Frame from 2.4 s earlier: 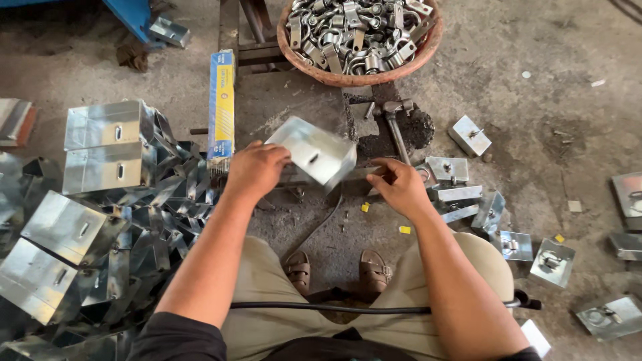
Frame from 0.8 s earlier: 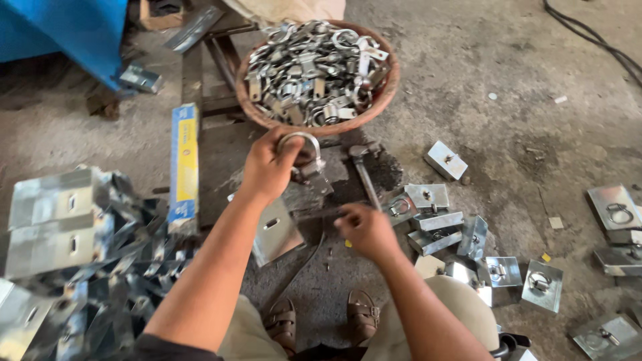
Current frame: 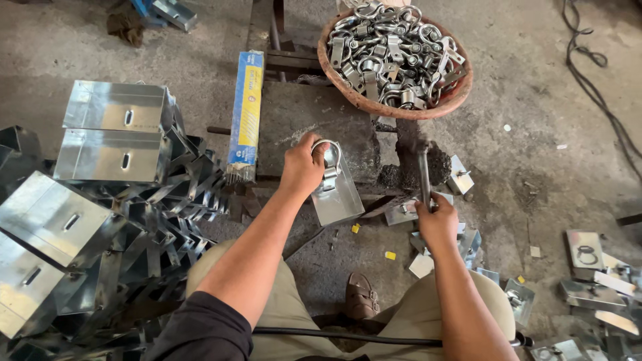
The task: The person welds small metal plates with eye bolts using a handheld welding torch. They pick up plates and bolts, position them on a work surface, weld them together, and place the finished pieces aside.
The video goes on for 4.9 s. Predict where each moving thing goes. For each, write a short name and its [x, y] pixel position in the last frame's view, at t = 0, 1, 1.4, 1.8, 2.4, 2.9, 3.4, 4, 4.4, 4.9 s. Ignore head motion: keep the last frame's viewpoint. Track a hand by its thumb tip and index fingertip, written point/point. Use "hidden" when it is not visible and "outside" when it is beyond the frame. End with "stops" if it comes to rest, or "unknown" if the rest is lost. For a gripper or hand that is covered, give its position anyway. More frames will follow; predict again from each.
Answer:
slotted metal box plate: [336, 196] [337, 190] [342, 190] [333, 153] stops
metal ring bolt with tab: [328, 165] [332, 167] [336, 170] [325, 124] [337, 140] [328, 136] [326, 140] [324, 142] [324, 143] hidden
ball-peen hammer: [423, 174] [394, 196] [495, 168] [410, 179] [425, 186] stops
black welding torch with cable: [522, 341] [522, 341] [522, 341] [522, 341] [522, 340] [523, 339] [483, 195] [391, 186] [385, 188] [382, 188]
left hand: [326, 142]/[322, 142] [330, 154]/[327, 152] [329, 158]/[325, 146] [318, 165]/[322, 155] [337, 139]/[335, 133] [330, 135]/[323, 132] [321, 135]/[323, 133] [316, 137]/[320, 137] [316, 136]/[320, 135] [313, 137]/[321, 130]
right hand: [417, 203]/[429, 193] [409, 245]/[410, 232] [465, 208]/[467, 198] [413, 213]/[421, 196] [512, 263]/[530, 250] [496, 332]/[496, 313] [515, 197]/[480, 191] [365, 206]/[388, 183] [358, 211]/[385, 185] [357, 213]/[383, 186]

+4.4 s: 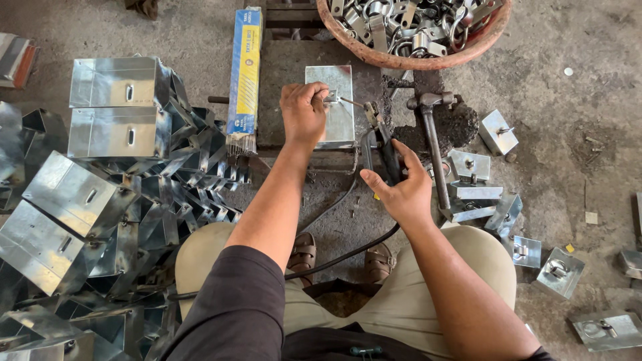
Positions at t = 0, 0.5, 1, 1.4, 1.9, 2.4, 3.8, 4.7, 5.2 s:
slotted metal box plate: [332, 106] [332, 106] [332, 106] [332, 106] [332, 106] [332, 106] [326, 121] [330, 115] [327, 116]
metal ring bolt with tab: [331, 98] hidden hidden hidden [332, 100] [332, 102] [329, 119] hidden hidden
black welding torch with cable: [383, 148] [380, 148] [380, 150] [379, 152] [406, 134] [427, 129] [422, 154] [400, 162] [395, 159]
left hand: [320, 91]/[325, 89] [317, 93]/[325, 84] [320, 92]/[325, 88] [319, 95]/[326, 86] [323, 93]/[324, 88] [317, 106]/[291, 91] [288, 153]/[286, 91] [292, 150]/[291, 93] [291, 150]/[289, 95]
right hand: [362, 173]/[396, 142] [361, 175]/[394, 143] [359, 176]/[391, 144] [358, 180]/[390, 146] [384, 160]/[417, 132] [411, 147]/[433, 128] [407, 163]/[423, 144] [375, 181]/[399, 151] [372, 182]/[396, 151]

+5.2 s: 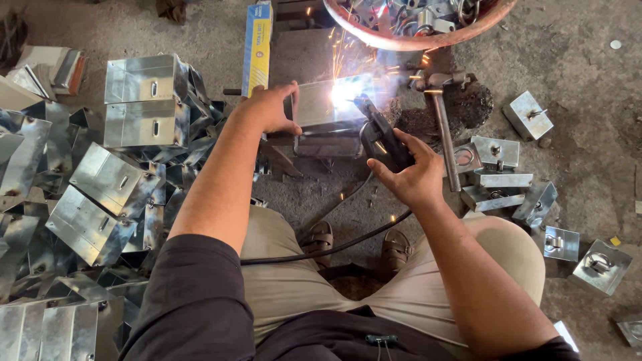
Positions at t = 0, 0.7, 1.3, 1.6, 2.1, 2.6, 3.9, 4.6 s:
slotted metal box plate: [334, 102] [336, 102] [335, 100] [334, 101] [347, 105] stops
black welding torch with cable: [383, 135] [383, 136] [387, 138] [422, 110] [336, 165] [336, 155] [340, 170] [336, 156]
left hand: [296, 137]/[294, 83] [298, 136]/[296, 84] [295, 134]/[291, 89] [304, 133]/[290, 78] [373, 245]/[385, 224] [380, 236]/[389, 213] [380, 230]/[388, 203] [382, 228]/[390, 205]
right hand: [371, 164]/[397, 131] [371, 161]/[397, 130] [371, 157]/[392, 127] [432, 131]/[423, 107] [349, 196]/[344, 169] [348, 176]/[345, 155] [340, 178]/[337, 159] [350, 178]/[350, 157]

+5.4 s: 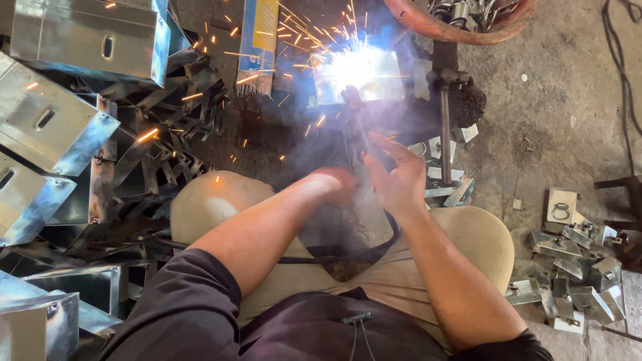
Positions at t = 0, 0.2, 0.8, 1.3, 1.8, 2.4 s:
slotted metal box plate: [358, 78] [358, 78] [358, 78] [364, 69] [335, 35] [616, 256]
metal ring bolt with tab: [372, 71] [372, 71] [372, 71] [363, 64] [342, 22] outside
black welding torch with cable: [356, 132] [357, 131] [533, 170] [484, 260] [454, 265] [549, 297]
left hand: [350, 211]/[353, 190] [349, 209]/[350, 191] [322, 245]/[327, 225] [320, 106]/[335, 23] [310, 75]/[297, 29] [608, 257]/outside
right hand: [368, 158]/[370, 137] [367, 158]/[367, 136] [589, 184]/[520, 163] [493, 260]/[475, 253] [467, 277]/[460, 276] [554, 311]/[600, 265]

